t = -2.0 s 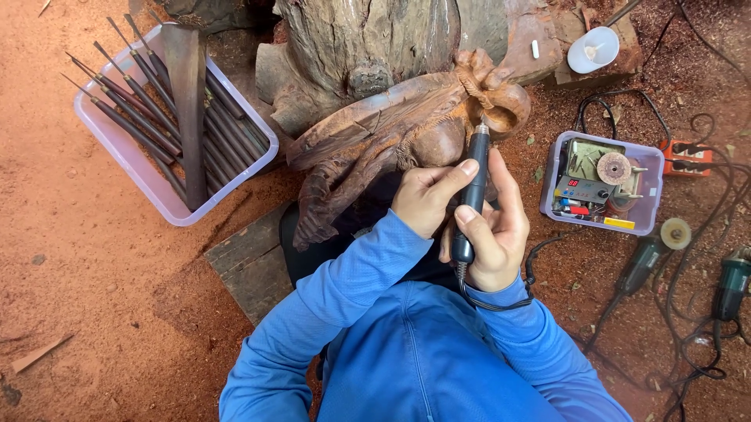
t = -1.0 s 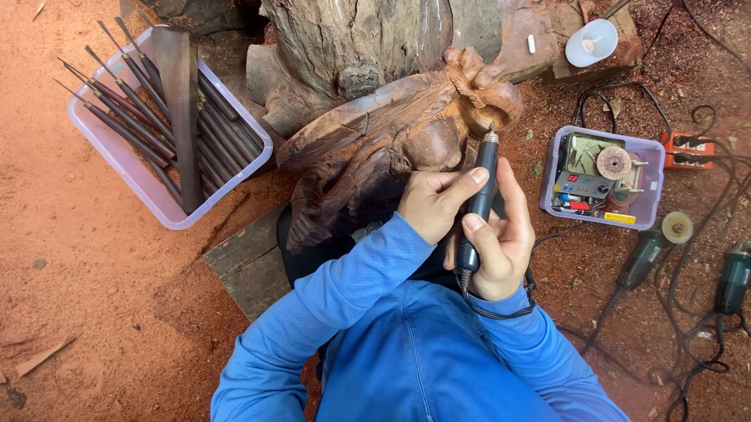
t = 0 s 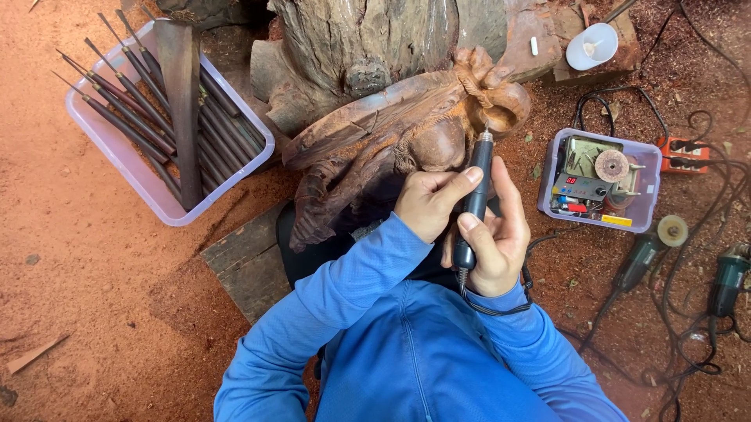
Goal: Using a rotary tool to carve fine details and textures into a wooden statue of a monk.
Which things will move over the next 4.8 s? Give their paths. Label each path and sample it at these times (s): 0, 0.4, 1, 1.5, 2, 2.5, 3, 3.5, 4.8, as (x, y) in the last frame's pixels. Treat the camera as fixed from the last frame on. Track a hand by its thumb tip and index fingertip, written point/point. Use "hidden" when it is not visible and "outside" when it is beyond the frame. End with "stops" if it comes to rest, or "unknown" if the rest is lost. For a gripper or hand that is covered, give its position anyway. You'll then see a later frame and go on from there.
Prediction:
black handheld rotary carving tool: (474, 200) (473, 200) (482, 203) (481, 204) (482, 205) (487, 207) (489, 202) (484, 189) (507, 190)
left hand: (479, 174)/(480, 195) (477, 176)/(476, 198) (488, 179)/(489, 195) (487, 182)/(490, 191) (484, 182)/(487, 187) (489, 185)/(493, 190) (487, 183)/(496, 192) (481, 169)/(493, 174) (511, 167)/(520, 178)
right hand: (468, 219)/(501, 163) (465, 220)/(501, 163) (475, 221)/(512, 165) (474, 223)/(511, 166) (474, 225)/(510, 167) (480, 227)/(516, 169) (481, 228)/(516, 165) (475, 212)/(514, 147) (490, 213)/(534, 147)

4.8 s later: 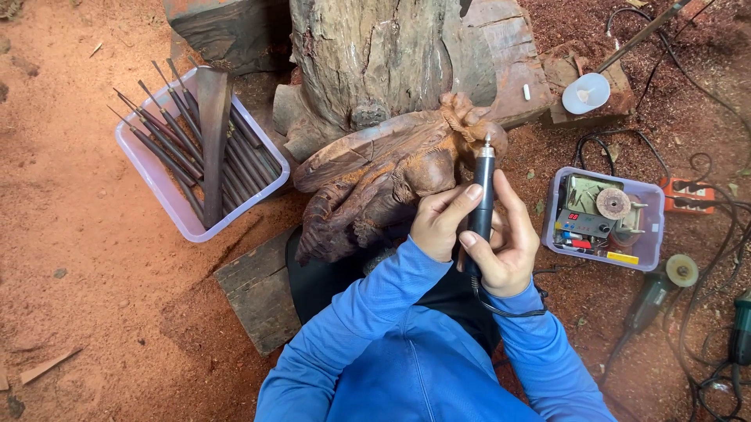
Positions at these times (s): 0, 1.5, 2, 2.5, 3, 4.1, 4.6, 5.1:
black handheld rotary carving tool: (480, 211) (462, 221) (457, 221) (460, 220) (462, 221) (468, 222) (487, 253) (461, 227)
left hand: (481, 191)/(489, 200) (455, 197)/(466, 208) (451, 201)/(460, 212) (455, 199)/(463, 206) (456, 200)/(464, 207) (462, 195)/(471, 202) (457, 223)/(480, 215) (450, 199)/(467, 188)
right hand: (467, 233)/(502, 174) (459, 243)/(464, 188) (456, 243)/(458, 186) (458, 243)/(464, 186) (460, 244)/(462, 188) (467, 244)/(466, 188) (506, 269)/(490, 216) (437, 247)/(442, 215)

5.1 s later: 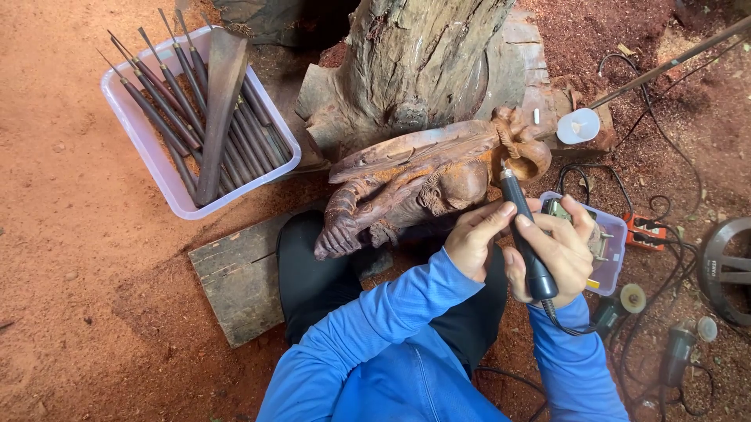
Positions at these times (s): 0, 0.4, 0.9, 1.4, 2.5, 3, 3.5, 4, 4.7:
left hand: (516, 204)/(529, 197) (517, 197)/(528, 201) (514, 196)/(526, 194) (511, 192)/(529, 192) (507, 186)/(519, 197) (502, 187)/(514, 200) (510, 188)/(522, 199) (512, 191)/(522, 202) (515, 198)/(528, 196)
right hand: (504, 251)/(514, 220) (507, 242)/(516, 212) (508, 241)/(516, 212) (504, 238)/(512, 209) (499, 233)/(508, 205) (499, 236)/(508, 206) (506, 236)/(512, 206) (505, 242)/(513, 211) (511, 242)/(517, 211)

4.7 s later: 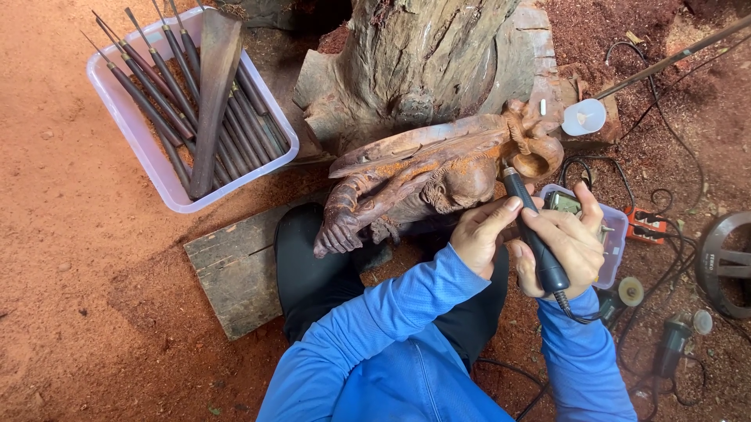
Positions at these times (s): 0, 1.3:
black handheld rotary carving tool: (534, 231) (550, 229)
left hand: (520, 198)/(533, 196) (540, 197)/(545, 190)
right hand: (515, 245)/(523, 213) (534, 244)/(540, 213)

